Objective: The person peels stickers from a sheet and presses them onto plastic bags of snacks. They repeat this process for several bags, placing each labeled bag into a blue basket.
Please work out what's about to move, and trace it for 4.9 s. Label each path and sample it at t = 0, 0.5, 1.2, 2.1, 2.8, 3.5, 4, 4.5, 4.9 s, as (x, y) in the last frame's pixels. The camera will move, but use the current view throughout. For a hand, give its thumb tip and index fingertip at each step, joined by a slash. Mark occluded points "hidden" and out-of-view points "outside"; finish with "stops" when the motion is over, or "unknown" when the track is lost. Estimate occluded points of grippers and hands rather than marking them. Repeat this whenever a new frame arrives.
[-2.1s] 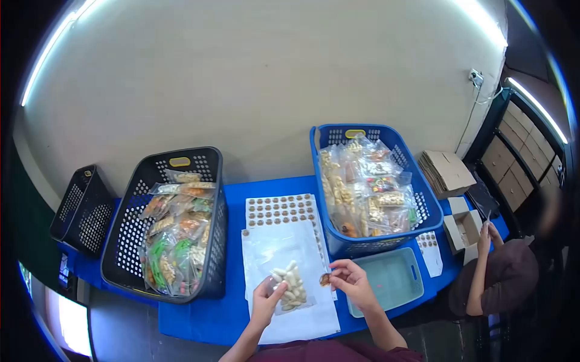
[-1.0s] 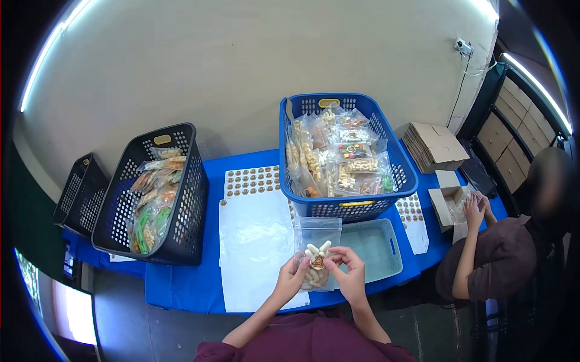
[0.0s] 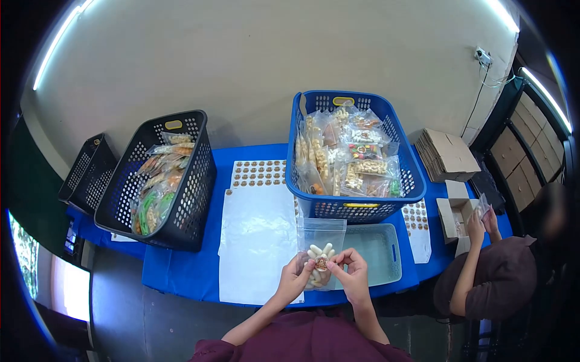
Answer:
clear bag of white snacks: (321, 256) (317, 254) (310, 244) (312, 247) (309, 247) (312, 250) (303, 251) (277, 247) (258, 242)
round brown sticker: (322, 263) (318, 260) (312, 250) (312, 253) (309, 253) (313, 257) (303, 258) hidden hidden
left hand: (313, 262)/(315, 253) (310, 258)/(312, 252) (300, 249)/(306, 246) (299, 251)/(307, 251) (309, 261)/(307, 248) (310, 268)/(308, 254) (301, 261)/(299, 250) (275, 251)/(277, 247) (254, 246)/(259, 240)
right hand: (329, 265)/(338, 262) (325, 262)/(335, 264) (320, 252)/(330, 242) (321, 251)/(331, 240) (317, 253)/(330, 240) (315, 243)/(318, 236) (306, 249)/(309, 243) (280, 247)/(284, 242) (262, 244)/(265, 242)

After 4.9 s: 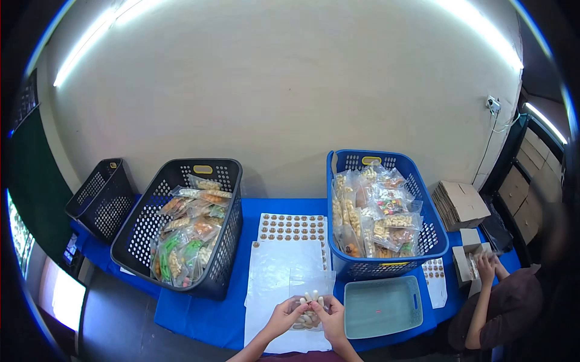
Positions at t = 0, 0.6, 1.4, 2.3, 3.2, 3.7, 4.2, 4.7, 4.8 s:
clear bag of white snacks: (309, 302) (282, 301) (265, 299) (312, 288) (357, 301) (362, 298) (361, 297) (344, 294) (342, 290)
round brown sticker: hidden hidden (264, 303) (308, 296) hidden hidden (359, 302) (342, 300) (338, 298)
left hand: (307, 306)/(308, 300) (276, 305)/(278, 302) (258, 303)/(262, 299) (304, 290)/(304, 287) (351, 302)/(350, 300) (359, 300)/(355, 297) (356, 302)/(353, 300) (331, 279)/(335, 282) (336, 282)/(337, 285)
right hand: (314, 304)/(315, 302) (281, 306)/(284, 305) (266, 309)/(266, 303) (312, 299)/(312, 294) (357, 304)/(356, 302) (366, 302)/(363, 300) (365, 306)/(363, 298) (355, 305)/(356, 293) (363, 299)/(367, 285)

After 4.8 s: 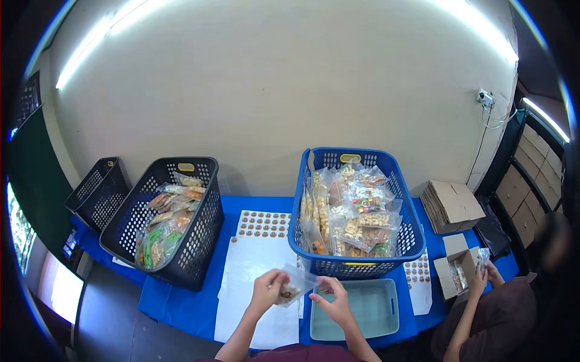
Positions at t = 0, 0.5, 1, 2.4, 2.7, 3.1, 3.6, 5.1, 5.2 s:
clear bag of white snacks: (292, 285) (282, 291) (274, 281) (311, 299) (317, 309) (270, 273) (312, 305) (346, 237) (346, 237)
round brown sticker: (287, 293) hidden hidden hidden hidden hidden (325, 312) hidden hidden
left hand: (284, 276)/(287, 280) (293, 279)/(296, 279) (276, 263)/(278, 268) (310, 297)/(315, 289) (320, 304)/(325, 302) (264, 254)/(274, 263) (328, 278)/(339, 281) (186, 257)/(176, 241) (154, 254)/(146, 242)
right hand: (311, 297)/(317, 283) (300, 286)/(309, 289) (295, 287)/(300, 289) (316, 298)/(332, 293) (331, 308)/(338, 308) (325, 325)/(331, 330) (334, 329)/(320, 325) (335, 299)/(335, 296) (311, 295)/(309, 292)

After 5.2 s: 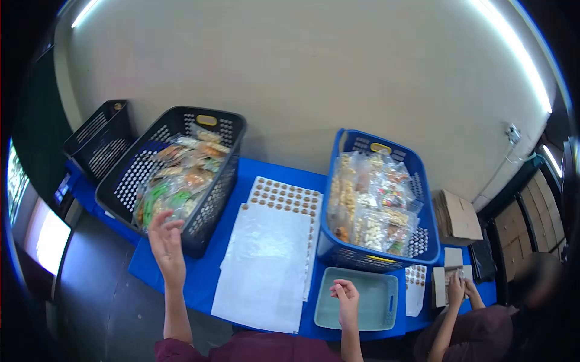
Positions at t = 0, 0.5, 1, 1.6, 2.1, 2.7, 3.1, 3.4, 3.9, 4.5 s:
clear bag of orange snacks: (169, 152) (169, 152) (169, 152) (171, 154) (226, 182) (252, 273) (231, 258) (152, 198) (148, 203) (146, 202)
left hand: (175, 229)/(164, 212) (113, 163)/(113, 154) (158, 172)/(157, 164) (167, 169)/(165, 158) (200, 225)/(202, 220) (234, 282)/(242, 265) (218, 264)/(227, 256) (139, 192)/(148, 187) (135, 196)/(145, 192) (133, 197)/(144, 192)
right hand: (338, 285)/(335, 282) (267, 270)/(280, 254) (251, 294)/(258, 283) (251, 307)/(257, 300) (248, 289)/(241, 279) (244, 281)/(246, 273) (225, 266)/(227, 259) (212, 252)/(212, 248) (242, 227)/(246, 220) (241, 218)/(249, 206)

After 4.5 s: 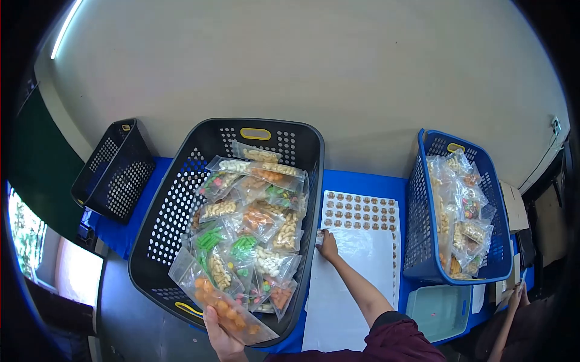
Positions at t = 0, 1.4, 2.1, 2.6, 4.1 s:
clear bag of orange snacks: (220, 301) (219, 305) (225, 352) outside (451, 359)
round brown sticker: hidden (319, 246) (322, 251) (360, 333) (450, 351)
left hand: (203, 308)/(214, 293) (198, 308)/(208, 293) (209, 303)/(223, 290) (249, 319)/(259, 306) (421, 344)/(420, 332)
right hand: (316, 246)/(323, 230) (316, 248)/(320, 231) (320, 252)/(325, 246) (357, 332)/(360, 326) (445, 345)/(444, 343)

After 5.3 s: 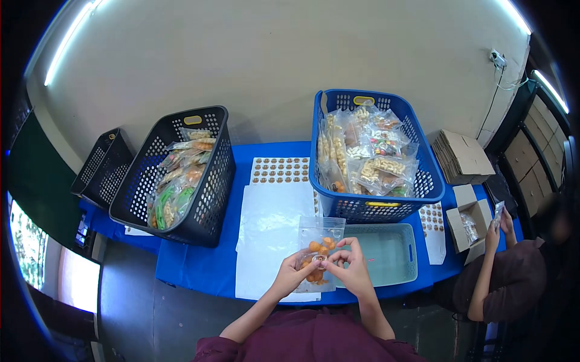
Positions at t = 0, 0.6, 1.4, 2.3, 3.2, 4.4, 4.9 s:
clear bag of orange snacks: (320, 254) (333, 256) (339, 243) (337, 252) (317, 259) (281, 255) (269, 259)
round brown sticker: (321, 260) (330, 261) (337, 251) hidden (317, 264) (277, 264) hidden
left hand: (317, 262)/(318, 250) (331, 268)/(330, 251) (339, 260)/(335, 238) (334, 252)/(338, 247) (311, 264)/(315, 257) (275, 253)/(277, 243) (259, 267)/(264, 260)
right hand: (323, 264)/(339, 248) (333, 255)/(337, 246) (341, 238)/(343, 233) (340, 254)/(342, 245) (324, 267)/(326, 250) (280, 262)/(286, 244) (266, 261)/(267, 252)

